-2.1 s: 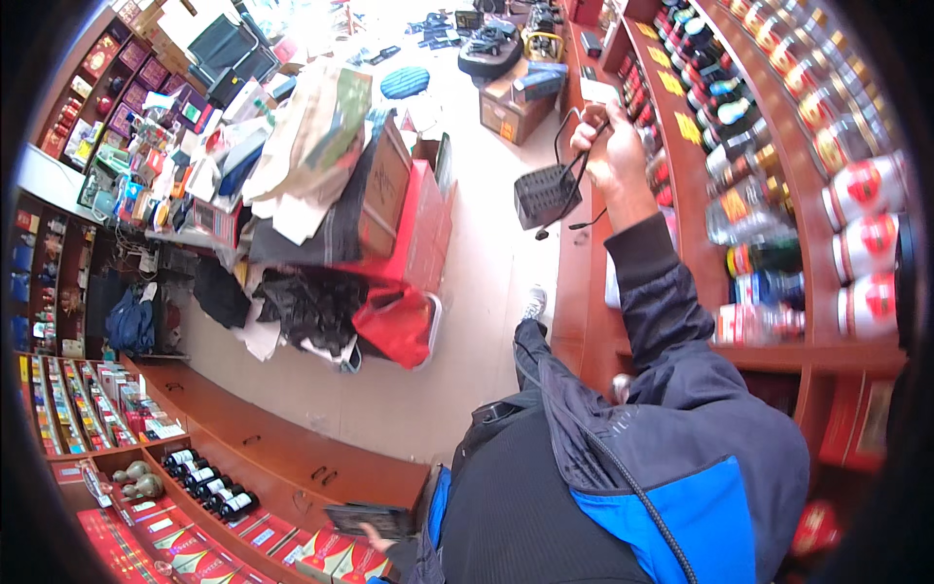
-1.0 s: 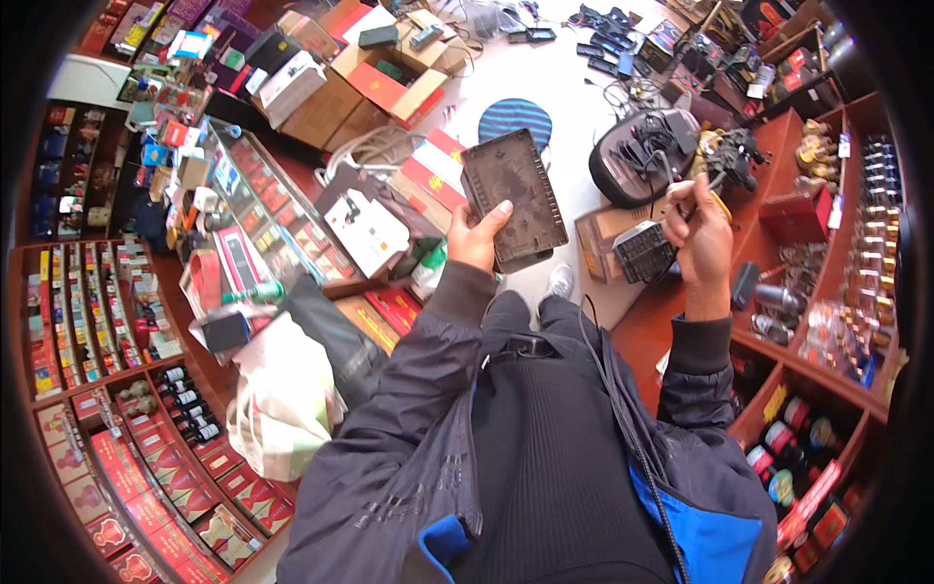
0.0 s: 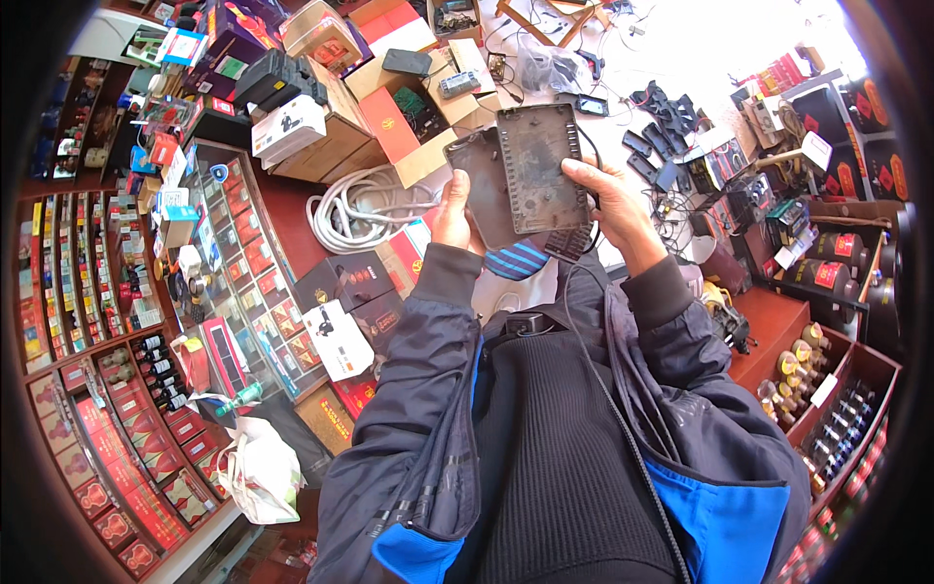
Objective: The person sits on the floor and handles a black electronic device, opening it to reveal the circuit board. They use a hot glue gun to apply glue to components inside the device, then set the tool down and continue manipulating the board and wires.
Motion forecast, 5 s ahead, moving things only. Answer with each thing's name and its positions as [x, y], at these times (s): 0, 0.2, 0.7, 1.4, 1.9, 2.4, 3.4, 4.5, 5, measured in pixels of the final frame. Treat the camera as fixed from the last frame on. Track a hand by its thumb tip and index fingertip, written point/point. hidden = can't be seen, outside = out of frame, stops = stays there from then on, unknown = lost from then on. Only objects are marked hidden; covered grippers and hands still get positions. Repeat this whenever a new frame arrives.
black charger with green label and cords: [569, 239] [608, 171] [615, 130] [619, 100] [634, 138] [652, 151] [601, 149] [625, 98] [617, 74]
vented black plastic casing half: [541, 168] [594, 112] [663, 70] [657, 100] [674, 152] [680, 169] [630, 130] hidden hidden
smooth rounded black plastic casing half: [485, 187] [520, 133] [583, 52] [558, 96] [568, 118] [630, 153] hidden hidden hidden
left hand: [455, 172]/[475, 169] [487, 116]/[497, 116] [562, 35]/[566, 40] [549, 83]/[551, 92] [567, 106]/[561, 114] [632, 138]/[621, 137] [625, 121]/[624, 127] [621, 89]/[633, 102] [609, 73]/[617, 66]
right hand: [569, 164]/[561, 165] [615, 113]/[610, 120] [676, 73]/[675, 77] [668, 104]/[662, 106] [682, 154]/[676, 154] [684, 175]/[680, 174] [636, 146]/[627, 145] [668, 125]/[665, 115] [641, 134]/[659, 147]

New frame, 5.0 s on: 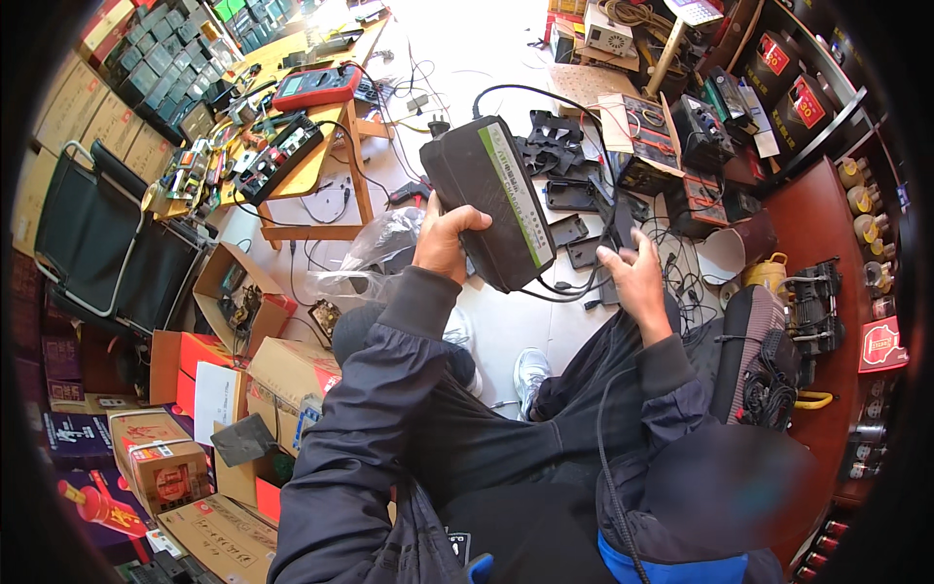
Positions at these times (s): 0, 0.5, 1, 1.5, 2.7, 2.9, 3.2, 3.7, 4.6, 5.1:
black charger with green label and cords: [489, 201] [516, 207] [578, 180] [501, 229] [508, 229] [510, 220] [506, 220] [473, 226] [489, 210] [505, 226]
left hand: [478, 218]/[472, 186] [504, 222]/[493, 206] [489, 244]/[473, 243] [486, 217]/[497, 214] [501, 224]/[499, 217] [489, 211]/[499, 205] [470, 209]/[513, 209] [455, 210]/[491, 208] [463, 189]/[496, 181] [490, 212]/[496, 188]
right hand: [604, 249]/[633, 231] [517, 260]/[557, 188] [632, 206]/[566, 188] [550, 227]/[521, 236] [555, 250]/[539, 250] [549, 241]/[534, 236] [551, 234]/[529, 239] [567, 190]/[599, 203] [492, 247]/[525, 186] [517, 264]/[539, 198]

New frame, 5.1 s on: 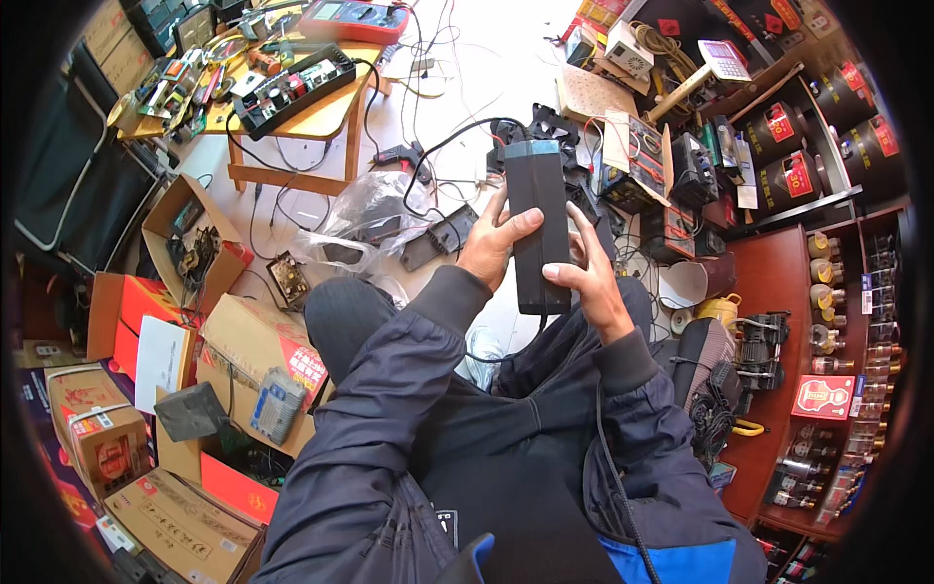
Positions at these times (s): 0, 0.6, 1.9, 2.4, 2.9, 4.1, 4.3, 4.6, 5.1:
black charger with green label and cords: [537, 226] [520, 216] [531, 227] [514, 215] [515, 217] [481, 191] [493, 188] [519, 191] [544, 229]
left hand: [535, 211]/[529, 184] [527, 204]/[523, 182] [510, 214]/[522, 186] [483, 190]/[510, 186] [484, 192]/[511, 188] [453, 183]/[468, 165] [462, 184]/[474, 165] [506, 212]/[522, 199] [475, 181]/[475, 180]
right hand: [550, 269]/[570, 206] [513, 265]/[570, 194] [543, 264]/[540, 233] [578, 255]/[548, 230] [574, 273]/[546, 233] [517, 278]/[554, 226] [535, 250]/[530, 224] [583, 229]/[577, 189] [608, 219]/[592, 174]

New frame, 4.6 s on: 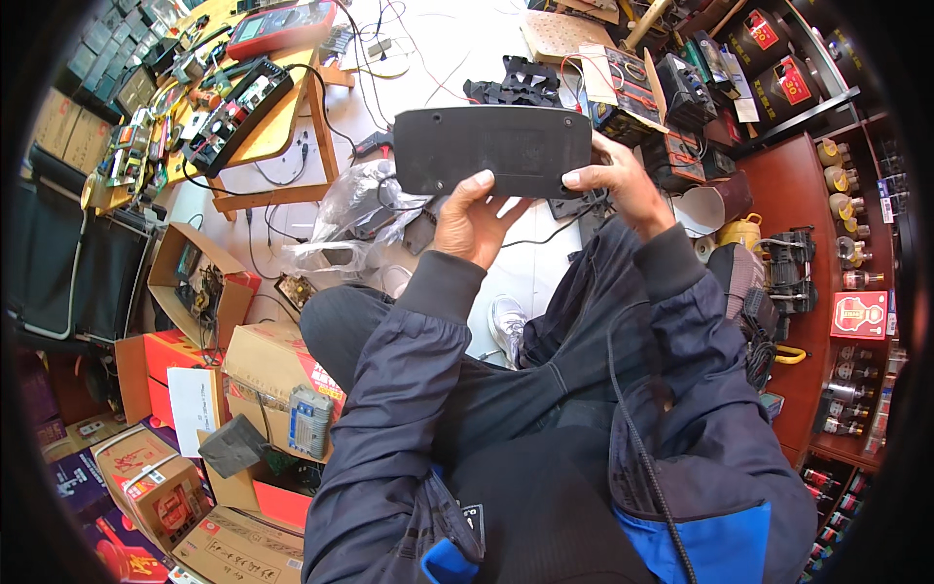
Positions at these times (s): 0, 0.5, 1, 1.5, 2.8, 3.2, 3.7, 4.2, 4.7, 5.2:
black charger with green label and cords: [493, 152] [533, 184] [515, 192] [515, 183] [517, 185] [515, 186] [506, 187] [508, 182] [512, 183] [512, 170]
left hand: [483, 178]/[500, 159] [441, 153]/[445, 151] [514, 182]/[503, 169] [510, 177]/[499, 159] [511, 179]/[501, 160] [509, 177]/[503, 163] [493, 167]/[502, 165] [485, 158]/[503, 164] [490, 159]/[501, 171] [499, 165]/[523, 154]
right hand: [572, 178]/[557, 135] [598, 160]/[572, 115] [567, 120]/[564, 69] [542, 176]/[533, 142] [542, 177]/[533, 143] [542, 175]/[533, 147] [536, 168]/[534, 148] [535, 165]/[540, 147] [538, 162]/[531, 148] [554, 139]/[533, 125]

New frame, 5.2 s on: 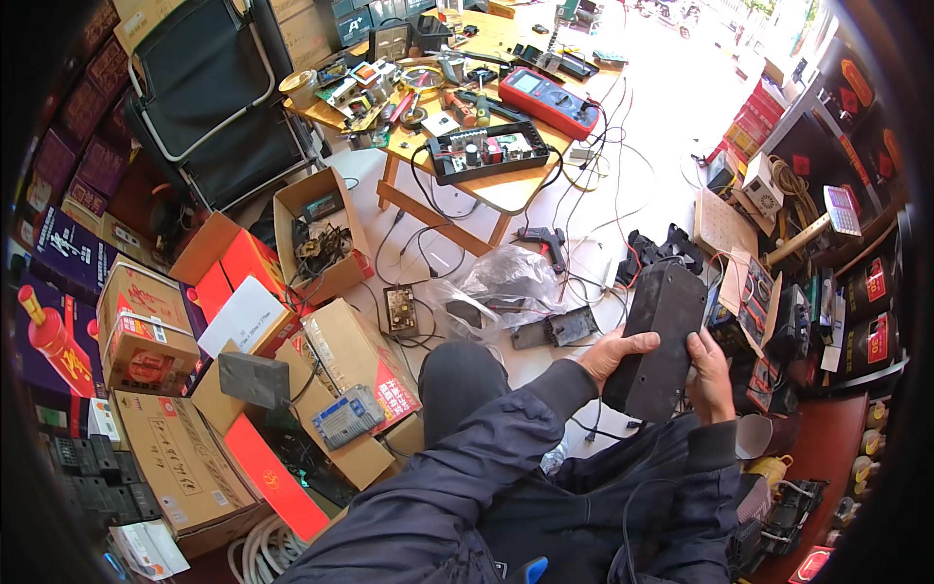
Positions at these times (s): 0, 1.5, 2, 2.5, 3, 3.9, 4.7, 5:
black charger with green label and cords: [655, 340] [668, 331] [626, 354] [627, 365] stops
clear plastic bag with dark parts: [497, 291] [497, 291] [497, 291] [497, 291] [497, 291] [516, 317] stops
open black charger with exposed circuit board: [400, 310] [400, 310] [400, 310] [400, 310] [400, 310] [394, 319] [405, 303] [388, 278]
left hand: [654, 333]/[666, 330] [642, 349]/[622, 326] [614, 321]/[614, 307] [649, 362]/[647, 349] [645, 324]/[641, 317] [390, 312]/[372, 317] [401, 294]/[397, 295] [370, 268]/[376, 266]
right hand: [695, 333]/[684, 312] [670, 342]/[660, 349] [621, 372]/[635, 370] [619, 381]/[652, 367] [498, 329]/[513, 278] [594, 392]/[595, 390] [551, 406]/[552, 362] [553, 380]/[550, 375]

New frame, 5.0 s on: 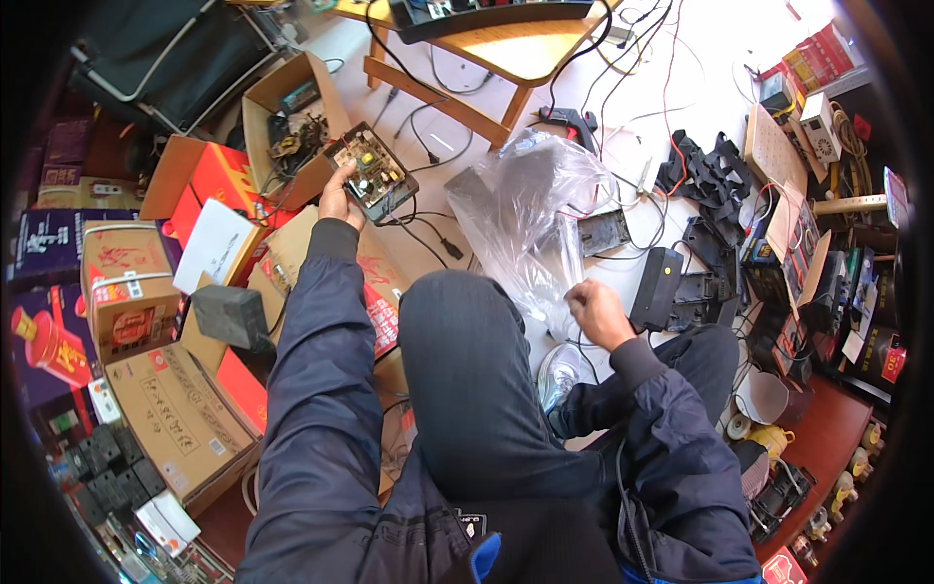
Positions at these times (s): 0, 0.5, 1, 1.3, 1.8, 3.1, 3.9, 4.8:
clear plastic bag with dark parts: [528, 219] [561, 214] [621, 278] [638, 298] [724, 320] stops
open black charger with exposed circuit board: [372, 172] [266, 155] [456, 134] [561, 214] [618, 288] [621, 303] [614, 296] [614, 298]
left hand: [349, 162]/[357, 158] [224, 148]/[253, 102] [430, 108]/[439, 73] [558, 208]/[562, 157] [630, 302]/[638, 244] [637, 325]/[648, 268] [631, 308]/[639, 263] [635, 311]/[638, 267]
right hand: [573, 304]/[571, 296] [642, 271]/[640, 265] [728, 317]/[723, 311] [743, 301]/[743, 285] [644, 326]/[676, 261] [641, 338]/[656, 304] [644, 332]/[657, 293] [644, 332]/[654, 296]

